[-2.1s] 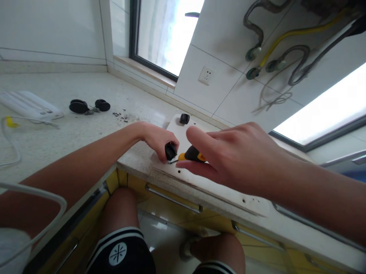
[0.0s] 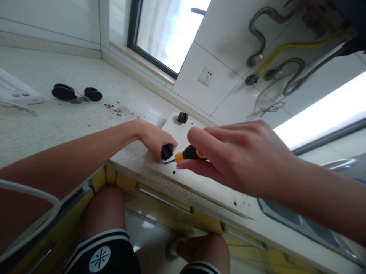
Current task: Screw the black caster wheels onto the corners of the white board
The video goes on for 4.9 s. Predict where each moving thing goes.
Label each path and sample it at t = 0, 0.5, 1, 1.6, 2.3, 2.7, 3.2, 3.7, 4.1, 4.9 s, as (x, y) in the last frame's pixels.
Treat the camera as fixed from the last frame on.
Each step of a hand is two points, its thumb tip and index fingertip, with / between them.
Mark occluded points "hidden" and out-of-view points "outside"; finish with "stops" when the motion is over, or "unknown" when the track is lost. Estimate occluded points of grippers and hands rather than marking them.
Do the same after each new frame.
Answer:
yellow and black screwdriver: (186, 155) (191, 154) (190, 153) (190, 153) (192, 149) (196, 154) (192, 152) (192, 153) (193, 152) (204, 143)

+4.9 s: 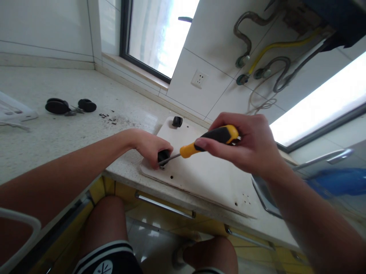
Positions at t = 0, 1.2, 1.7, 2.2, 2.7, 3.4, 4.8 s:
yellow and black screwdriver: (196, 147) (200, 123) (199, 125) (198, 125) (198, 126) (195, 127) (206, 124)
small dark screw: hidden hidden hidden hidden (133, 122) (163, 118) (177, 108)
left hand: (156, 167)/(165, 161) (133, 116)/(127, 114) (117, 127)/(113, 124) (116, 124)/(116, 122) (135, 122)/(134, 121) (167, 121)/(162, 118) (173, 138)/(170, 130)
right hand: (195, 144)/(211, 143) (216, 118)/(209, 133) (213, 118)/(207, 133) (213, 118)/(207, 133) (213, 118)/(207, 133) (209, 119)/(205, 133) (222, 120)/(214, 131)

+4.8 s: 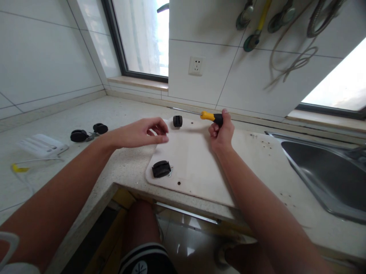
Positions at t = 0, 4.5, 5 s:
yellow and black screwdriver: (208, 116) (129, 154) (129, 152)
left hand: (168, 143)/(167, 134) (173, 173)/(170, 165) (172, 173)/(169, 166)
right hand: (225, 105)/(222, 122) (128, 152)/(97, 144) (118, 167)/(109, 148)

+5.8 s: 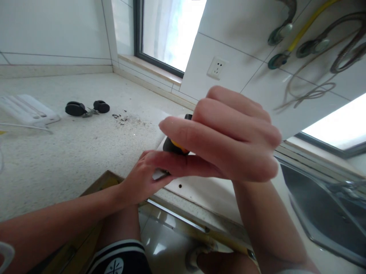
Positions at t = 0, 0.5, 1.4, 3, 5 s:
yellow and black screwdriver: (173, 147) (172, 142) (179, 149) (169, 158) (164, 156)
black caster wheel: (161, 174) (171, 171) (161, 176) hidden hidden
right hand: (150, 160)/(166, 132) (154, 157)/(154, 129) (156, 164)/(160, 138) (142, 172)/(150, 148) (168, 183)/(135, 164)

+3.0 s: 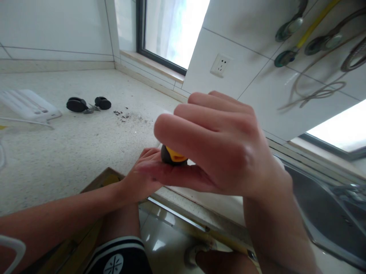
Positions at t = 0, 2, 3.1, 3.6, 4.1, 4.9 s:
yellow and black screwdriver: (172, 156) (167, 154) (186, 166) (178, 155) (141, 160) (186, 137)
black caster wheel: hidden hidden hidden (162, 172) (172, 160) (171, 170)
right hand: (144, 170)/(152, 146) (171, 183)/(136, 162) (215, 213)/(168, 211) (189, 200)/(154, 179) (142, 198)/(130, 154) (179, 118)/(174, 115)

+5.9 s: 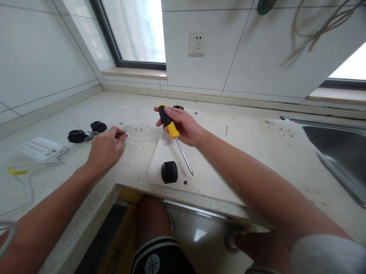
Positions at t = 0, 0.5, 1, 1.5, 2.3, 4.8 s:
yellow and black screwdriver: (173, 130) (173, 129) (175, 105) (174, 107) (174, 103) hidden
black caster wheel: (169, 172) (169, 172) (169, 172) (169, 172) (169, 172) (178, 174)
small dark screw: (125, 135) (152, 141) (147, 140) (147, 139) (146, 135) hidden
left hand: (125, 135)/(125, 136) (154, 142)/(150, 137) (149, 140)/(145, 137) (148, 141)/(144, 140) (148, 139)/(142, 134) (176, 194)/(181, 190)
right hand: (163, 105)/(155, 111) (168, 103)/(162, 104) (178, 80)/(190, 81) (177, 85)/(190, 84) (174, 79)/(190, 72) unknown

